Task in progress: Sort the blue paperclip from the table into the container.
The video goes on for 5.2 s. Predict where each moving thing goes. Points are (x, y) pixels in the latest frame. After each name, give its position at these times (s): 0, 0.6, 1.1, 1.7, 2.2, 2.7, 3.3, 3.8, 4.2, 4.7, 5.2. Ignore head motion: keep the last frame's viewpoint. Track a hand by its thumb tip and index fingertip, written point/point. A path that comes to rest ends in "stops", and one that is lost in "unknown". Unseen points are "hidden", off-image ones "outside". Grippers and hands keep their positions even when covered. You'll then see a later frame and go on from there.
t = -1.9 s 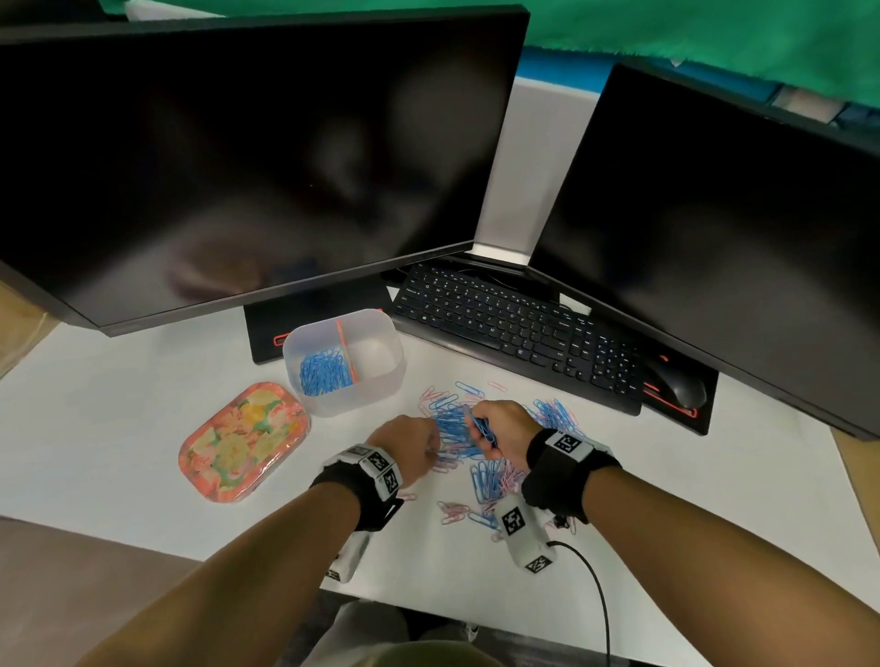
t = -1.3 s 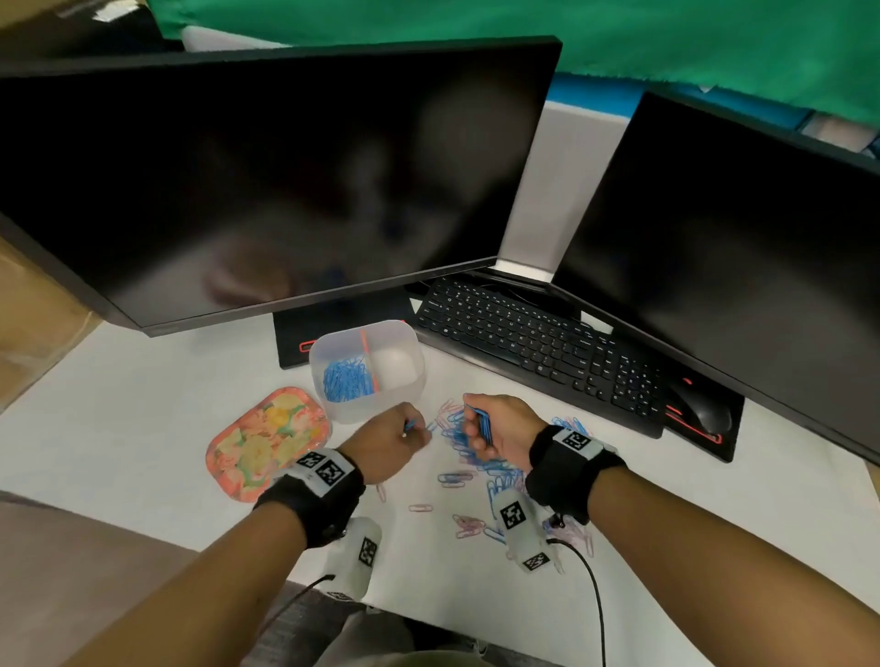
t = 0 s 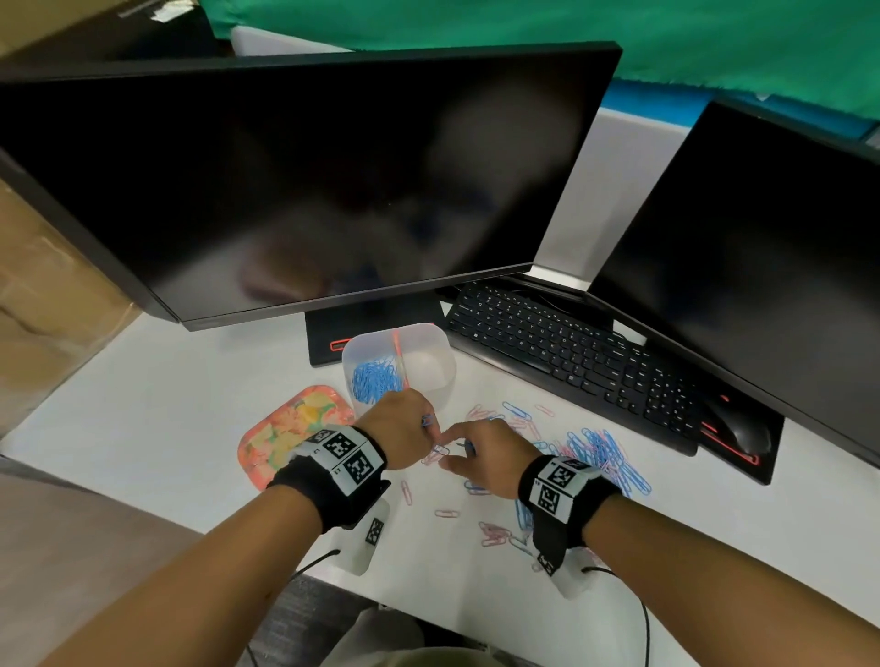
bunch of blue paperclips: (469, 448) (481, 435) (422, 376) hidden hidden hidden hidden hidden hidden hidden hidden
bunch of blue paperclips: (426, 422) (392, 395) hidden hidden hidden hidden hidden hidden hidden hidden hidden
bunch of blue paperclips: hidden hidden hidden hidden hidden hidden hidden hidden (527, 480) (563, 482) (553, 467)
left hand: (422, 428)/(433, 443) (395, 393)/(406, 403) (363, 351)/(364, 345) (426, 384)/(444, 387) (494, 478)/(489, 475) (483, 463)/(485, 467) (462, 450)/(472, 447) (482, 479)/(478, 477) (463, 464)/(475, 461) (503, 473)/(498, 484) (493, 486)/(489, 476)
right hand: (440, 455)/(437, 445) (454, 439)/(466, 450) (405, 360)/(397, 365) (492, 376)/(478, 374) (574, 494)/(562, 501) (539, 488)/(546, 504) (564, 475)/(551, 465) (535, 497)/(540, 494) (537, 488)/(523, 477) (547, 464)/(550, 477) (543, 485)/(539, 480)

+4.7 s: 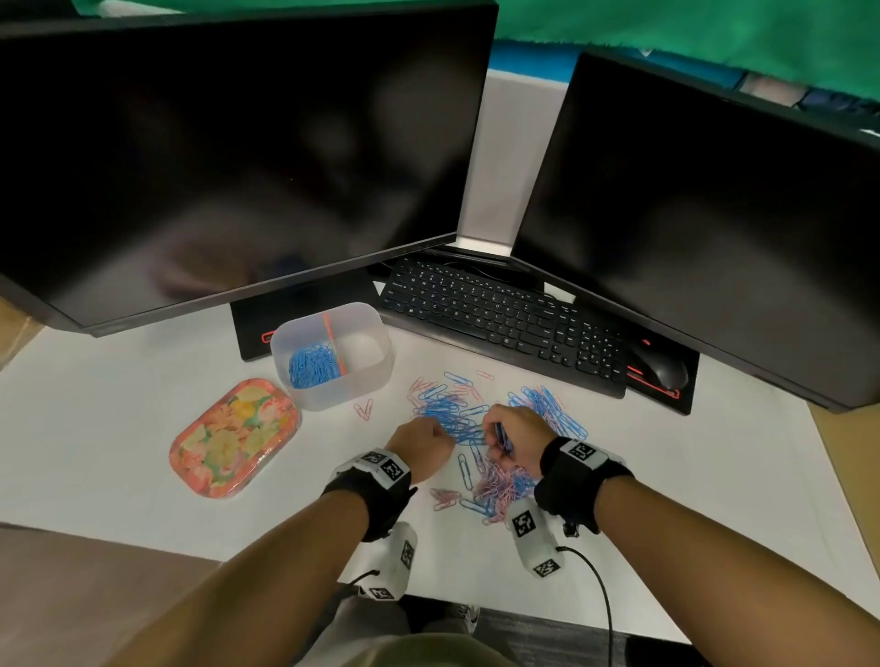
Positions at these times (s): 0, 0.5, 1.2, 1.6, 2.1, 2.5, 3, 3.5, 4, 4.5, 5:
bunch of blue paperclips: (502, 437) (491, 425) (477, 407) (397, 378) hidden hidden hidden hidden hidden hidden hidden
bunch of blue paperclips: hidden hidden (419, 425) (350, 385) hidden hidden hidden hidden hidden hidden hidden
left hand: (446, 437)/(441, 449) (439, 452)/(435, 443) (421, 427)/(433, 421) (358, 362)/(369, 362) (293, 330)/(306, 340) (288, 317)/(302, 315) (411, 386)/(427, 392) (410, 476)/(451, 442) (434, 442)/(444, 436) (435, 442)/(442, 437) (428, 435)/(435, 433)
right hand: (486, 423)/(489, 434) (486, 444)/(481, 440) (457, 427)/(470, 419) (388, 375)/(377, 373) (312, 340)/(314, 351) (316, 331)/(316, 335) (462, 367)/(450, 379) (468, 486)/(456, 430) (476, 452)/(468, 452) (471, 452)/(461, 447) (475, 447)/(455, 448)

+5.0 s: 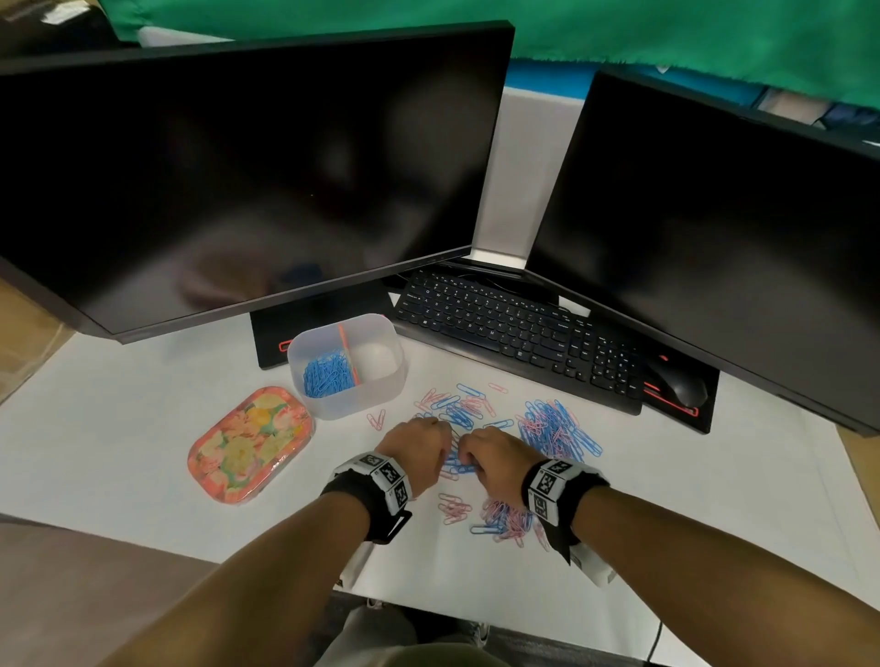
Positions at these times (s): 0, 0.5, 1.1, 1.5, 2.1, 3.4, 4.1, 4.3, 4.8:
left hand: (439, 447)/(446, 445) (414, 428)/(431, 432) (434, 449)/(438, 449) (423, 444)/(434, 438) (412, 426)/(421, 430) (386, 370)/(402, 375) (440, 453)/(447, 448) (437, 452)/(444, 450) (413, 423)/(433, 414)
right hand: (486, 461)/(466, 461) (478, 435)/(477, 452) (500, 445)/(487, 444) (498, 446)/(480, 447) (472, 414)/(468, 431) (436, 367)/(433, 379) (476, 472)/(472, 469) (481, 464)/(473, 472) (484, 460)/(464, 464)

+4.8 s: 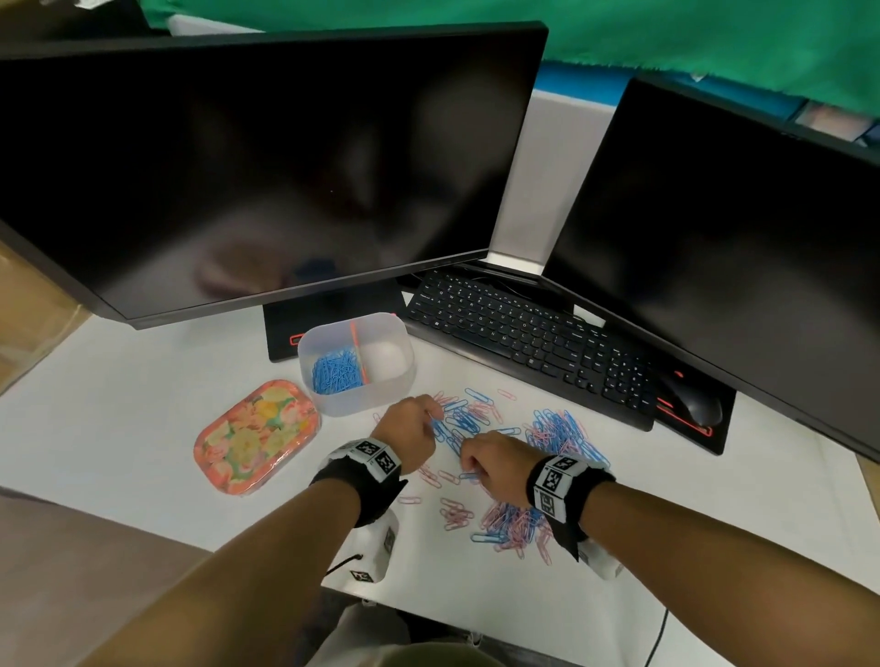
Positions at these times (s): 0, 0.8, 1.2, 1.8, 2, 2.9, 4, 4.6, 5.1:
left hand: (419, 426)/(441, 418) (429, 436)/(433, 435) (433, 437)/(436, 434) (425, 422)/(438, 419) (451, 441)/(456, 433) (413, 416)/(438, 405) (334, 319)/(351, 319) (431, 441)/(457, 426) (441, 443)/(430, 433)
right hand: (489, 468)/(469, 471) (507, 442)/(509, 442) (502, 447)/(489, 432) (505, 457)/(487, 456) (502, 461)/(484, 455) (470, 402)/(460, 402) (358, 340)/(339, 344) (521, 435)/(505, 439) (483, 422)/(471, 416)

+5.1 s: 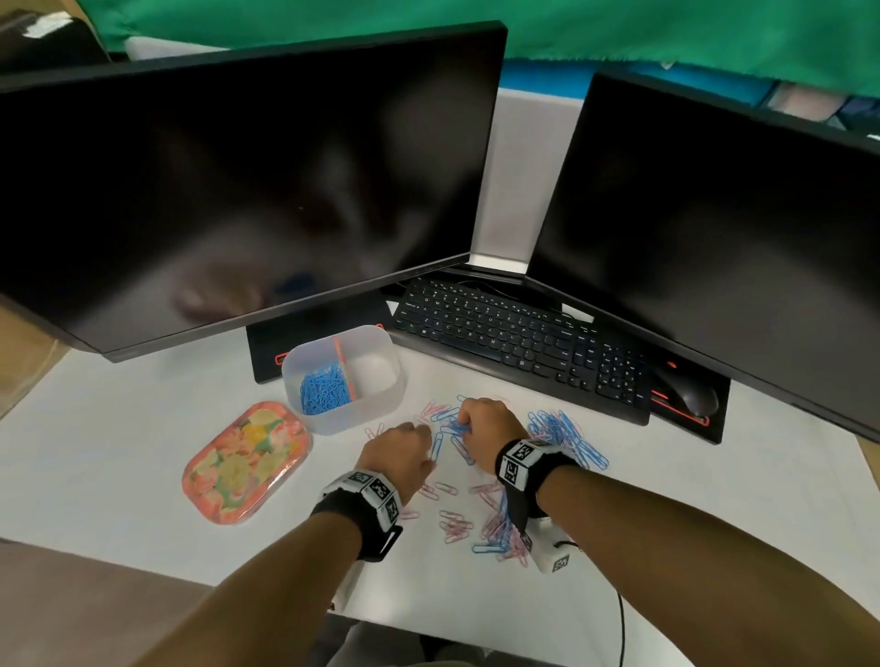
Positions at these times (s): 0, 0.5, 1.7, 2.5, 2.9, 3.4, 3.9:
bunch of blue paperclips: hidden hidden hidden hidden hidden (467, 369) (326, 352)
left hand: (435, 454)/(423, 445) (436, 433)/(432, 423) (441, 437)/(438, 432) (431, 427)/(432, 428) (327, 349)/(336, 348) (306, 368)/(316, 365) (317, 403)/(322, 412)
right hand: (476, 430)/(464, 424) (478, 431)/(465, 439) (480, 397)/(474, 391) (476, 400)/(472, 392) (473, 407)/(467, 399) (450, 393)/(461, 377) (323, 365)/(327, 364)

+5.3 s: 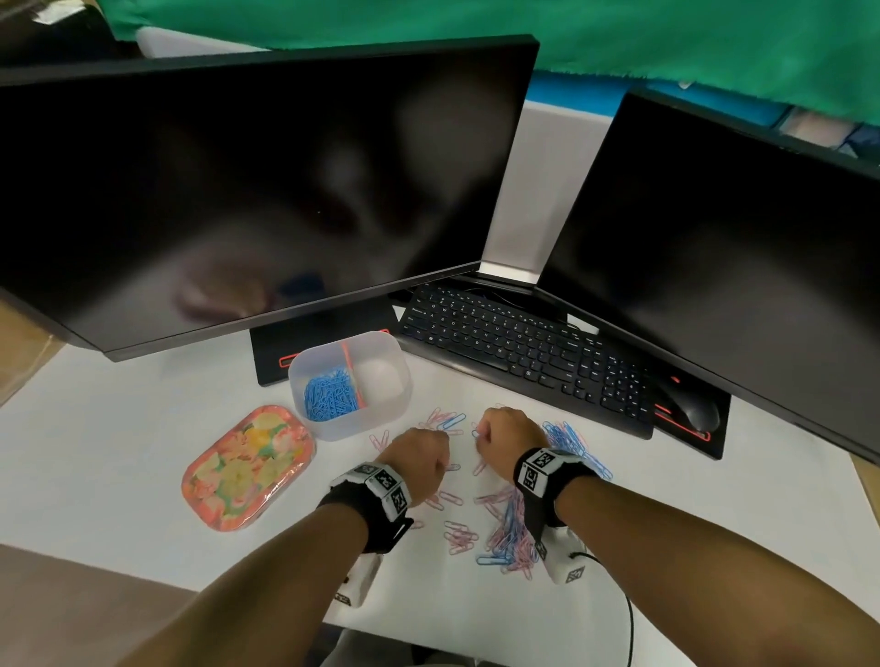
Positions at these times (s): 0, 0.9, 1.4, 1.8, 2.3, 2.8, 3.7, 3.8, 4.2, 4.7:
left hand: (439, 456)/(444, 458) (428, 442)/(441, 445) (432, 455)/(452, 446) (425, 454)/(447, 445) (438, 423)/(442, 422) (452, 435)/(460, 434) (499, 426)/(506, 426) (514, 433)/(514, 438) (525, 450)/(519, 444) (503, 443)/(507, 448)
right hand: (482, 434)/(483, 435) (498, 449)/(500, 452) (493, 453)/(477, 443) (482, 433)/(475, 441) (510, 408)/(506, 418) (553, 427)/(549, 431) (601, 463)/(596, 450) (606, 464)/(595, 452) (607, 466)/(597, 457) (611, 474)/(604, 478)

